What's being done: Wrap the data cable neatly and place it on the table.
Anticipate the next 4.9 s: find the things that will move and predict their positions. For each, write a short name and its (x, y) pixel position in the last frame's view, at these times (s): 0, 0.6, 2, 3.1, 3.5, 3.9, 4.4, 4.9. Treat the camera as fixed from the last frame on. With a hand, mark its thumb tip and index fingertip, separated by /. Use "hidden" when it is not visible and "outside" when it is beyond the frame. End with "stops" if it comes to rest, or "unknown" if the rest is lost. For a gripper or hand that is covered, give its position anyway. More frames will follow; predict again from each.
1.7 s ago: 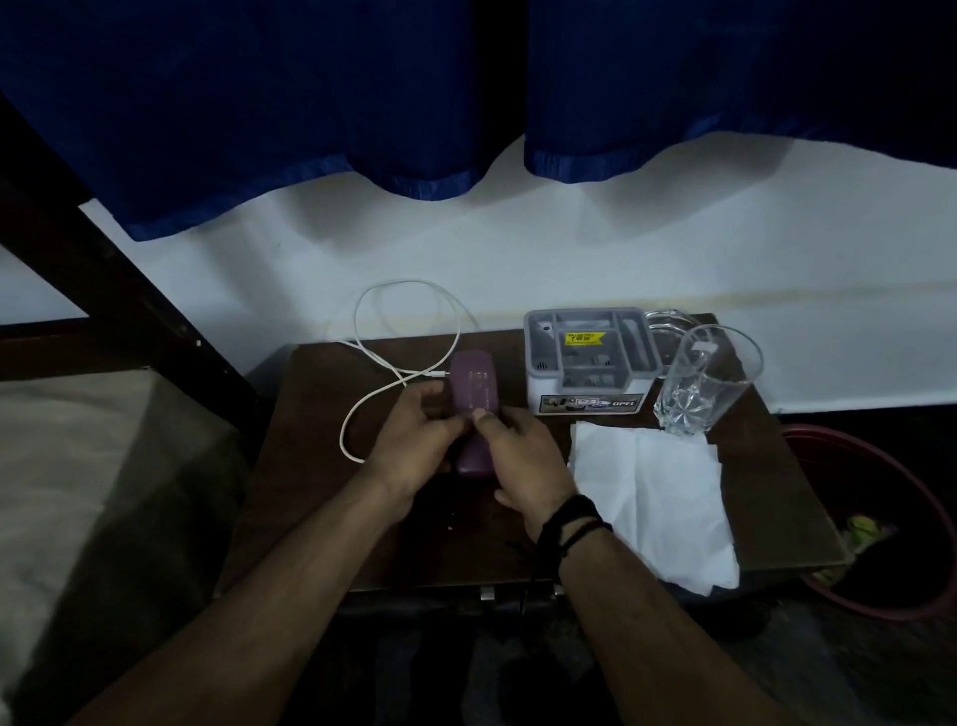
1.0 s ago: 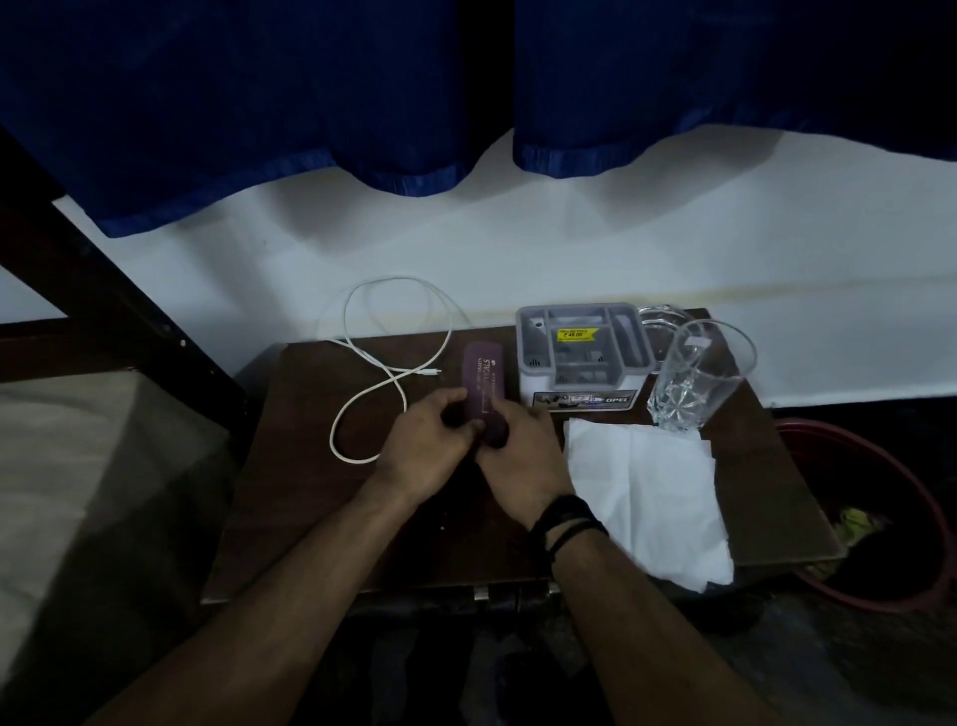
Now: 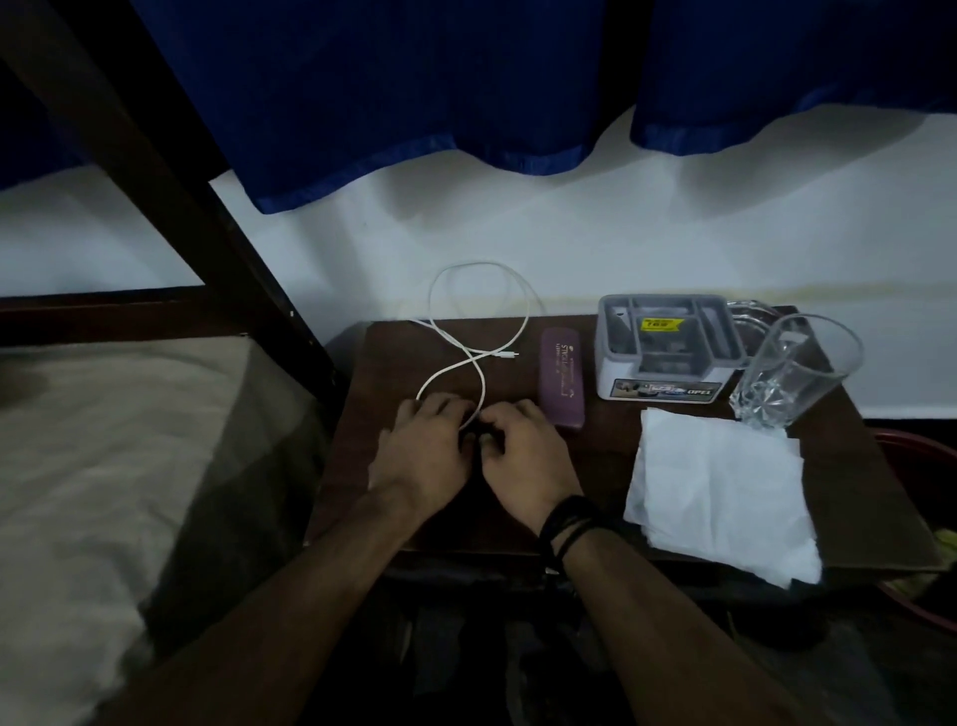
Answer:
white data cable: (473, 347) (448, 375) (400, 359) (472, 406) (529, 395) (499, 406) (524, 409) (543, 381)
left hand: (473, 437)/(473, 405) (425, 441)/(432, 429) (495, 393)/(521, 372) (464, 361)/(489, 356) (525, 411)/(525, 435) (476, 408)/(467, 413) (486, 352)/(509, 350) (503, 445)/(489, 455)
right hand: (490, 440)/(477, 420) (439, 442)/(431, 409) (492, 365)/(460, 377) (438, 421)/(478, 471) (591, 260)/(551, 263) (486, 378)/(482, 407) (492, 376)/(480, 431) (529, 328)/(507, 318)

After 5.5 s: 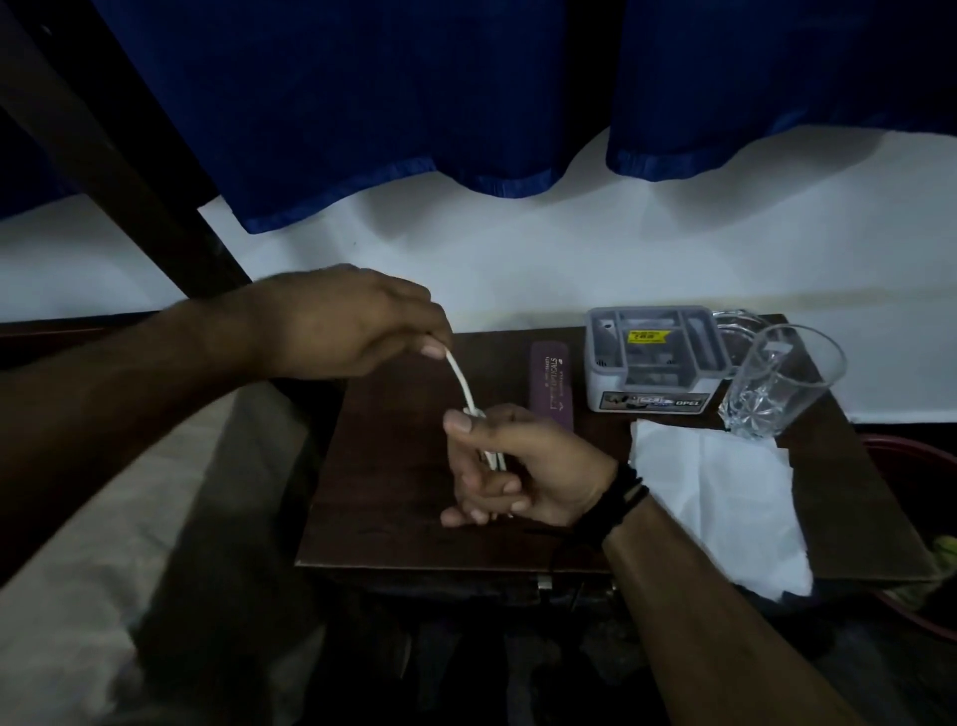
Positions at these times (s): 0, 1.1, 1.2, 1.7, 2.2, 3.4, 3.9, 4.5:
white data cable: (481, 425) (516, 407) (516, 407) (540, 400) (552, 400) (530, 413) (518, 418) (528, 411)
left hand: (440, 346)/(452, 346) (490, 400)/(491, 385) (501, 394)/(488, 361) (529, 407)/(540, 393) (547, 421)/(557, 417) (513, 445)/(509, 437) (518, 455)/(497, 436) (511, 450)/(507, 441)
right hand: (444, 413)/(461, 482) (499, 363)/(469, 347) (504, 358)/(475, 341) (539, 348)/(495, 344) (543, 348)/(503, 348) (534, 366)/(515, 358) (500, 375)/(484, 383) (513, 372)/(501, 363)

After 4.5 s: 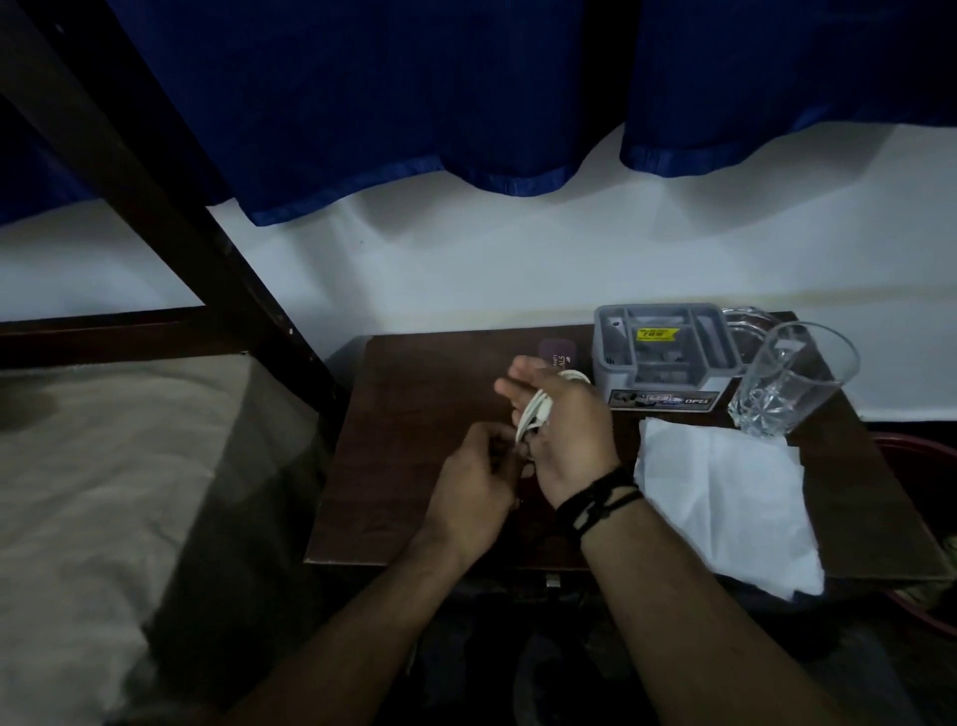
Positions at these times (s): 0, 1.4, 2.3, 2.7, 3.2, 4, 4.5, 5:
white data cable: (537, 409) (541, 410) (520, 407) (528, 398) (533, 392) (528, 406) (524, 407) (514, 393)
left hand: (520, 448)/(516, 439) (529, 436)/(545, 409) (506, 398)/(499, 386) (530, 412)/(528, 383) (528, 404)/(521, 376) (509, 389)/(516, 390) (528, 428)/(527, 386) (484, 425)/(487, 402)
right hand: (522, 370)/(511, 361) (538, 373)/(511, 384) (519, 375)/(500, 374) (548, 362)/(506, 369) (542, 366)/(500, 371) (539, 376)/(507, 382) (531, 379)/(508, 384) (491, 392)/(471, 409)

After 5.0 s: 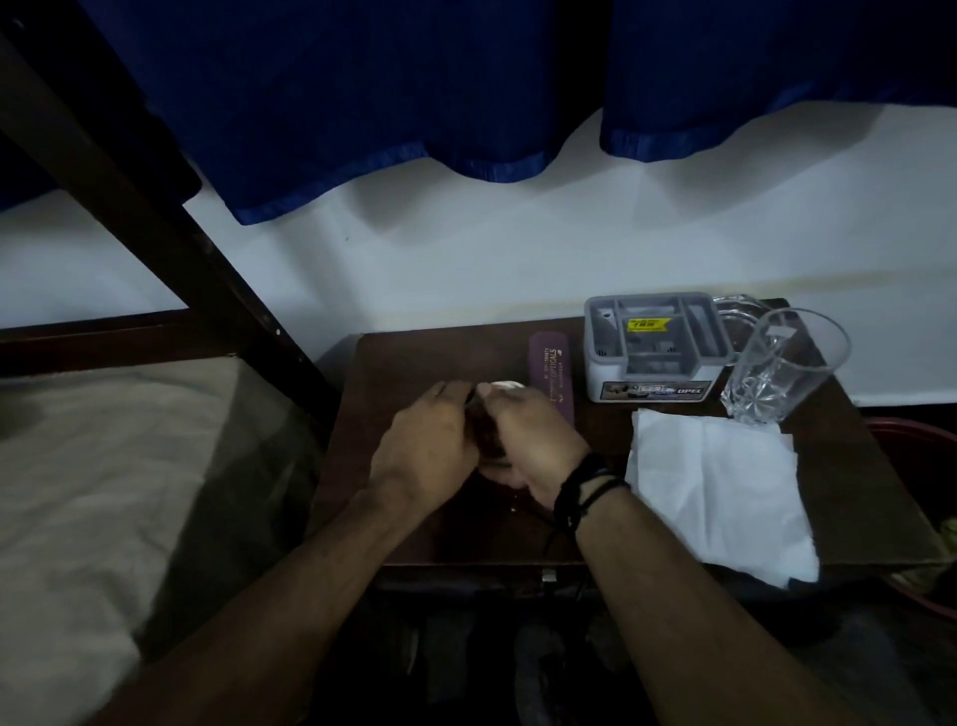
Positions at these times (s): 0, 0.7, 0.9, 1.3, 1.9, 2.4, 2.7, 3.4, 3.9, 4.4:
white data cable: (504, 388) (420, 394) (404, 381) (417, 375) (414, 383) stops
left hand: (475, 421)/(477, 398) (404, 377)/(402, 382) (392, 364)/(389, 372) (403, 354)/(390, 355) (403, 371)/(396, 368) (400, 381)/(397, 370) (395, 381)/(392, 368) stops
right hand: (481, 388)/(461, 405) (463, 394)/(480, 432) (447, 401)/(462, 433) (422, 420)/(430, 438) (418, 438)/(425, 420) (459, 440)/(447, 432) (440, 409)/(434, 404) (426, 398)/(427, 394) (434, 367)/(433, 360) (431, 370)/(427, 374)

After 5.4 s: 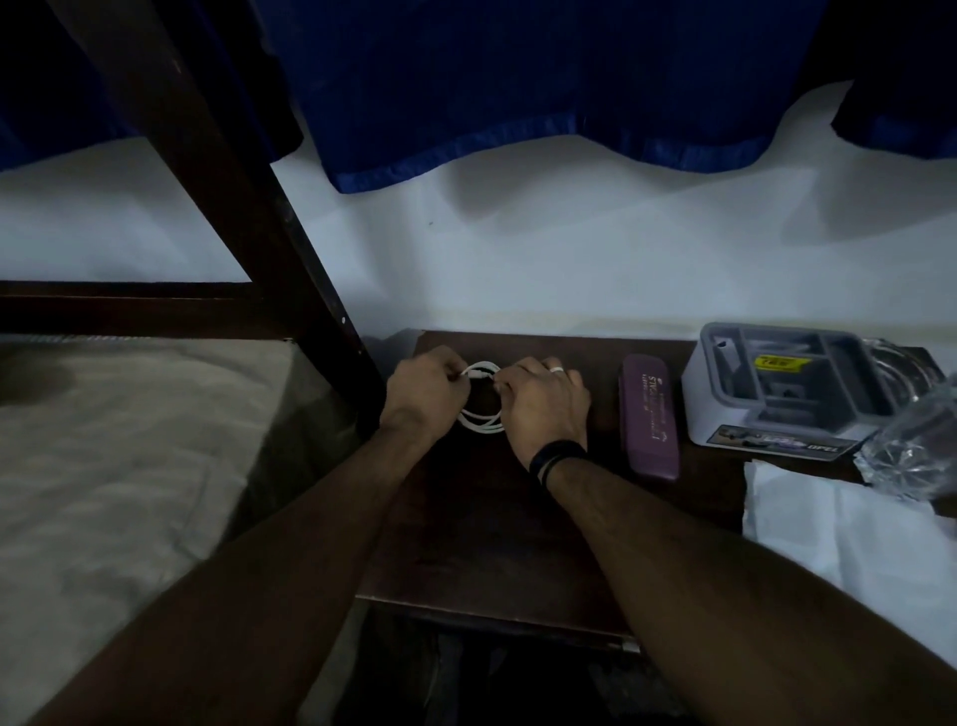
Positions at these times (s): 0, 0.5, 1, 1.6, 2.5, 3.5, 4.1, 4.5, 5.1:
white data cable: (481, 397) (479, 395) (481, 397) (479, 398) (478, 395) (488, 394) (477, 380) stops
left hand: (463, 372)/(462, 368) (457, 368)/(463, 367) (462, 372)/(466, 371) (459, 376)/(469, 370) (471, 378)/(475, 370) (484, 385)/(477, 375) (466, 367)/(474, 349) (464, 368)/(451, 341) (477, 411)/(468, 373)
right hand: (508, 383)/(498, 381) (503, 382)/(494, 386) (507, 379)/(498, 362) (490, 384)/(491, 372) (497, 382)/(488, 376) (504, 375)/(502, 354) (493, 376)/(502, 345) (489, 372)/(508, 344) (500, 414)/(506, 383)

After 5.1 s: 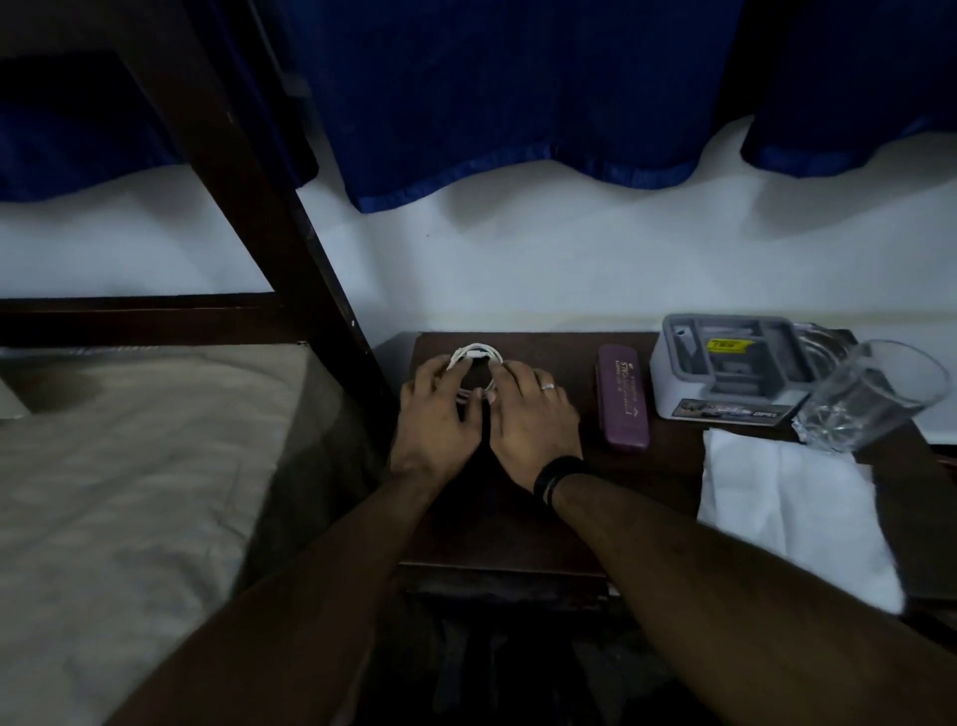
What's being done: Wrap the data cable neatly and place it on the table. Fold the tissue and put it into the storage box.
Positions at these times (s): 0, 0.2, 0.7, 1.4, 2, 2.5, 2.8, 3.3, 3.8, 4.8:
white paper tissues: (797, 509) (797, 509) (797, 509) (763, 507) (748, 492) (711, 485) (720, 485) (726, 500) (732, 500) (733, 510)
left hand: (474, 398)/(464, 366) (491, 407)/(484, 373) (686, 538)/(670, 487) (769, 504)/(698, 461) (756, 481)/(729, 447) (717, 474)/(688, 447) (695, 468)/(681, 444) (693, 476)/(674, 479) (708, 481)/(677, 447) (707, 490)/(668, 459)
right hand: (495, 398)/(498, 373) (508, 415)/(508, 385) (715, 575)/(693, 537) (819, 537)/(823, 493) (786, 501)/(806, 463) (759, 473)/(757, 465) (774, 465)/(786, 451) (794, 483)/(801, 477) (796, 454)/(791, 445) (786, 499)/(809, 480)

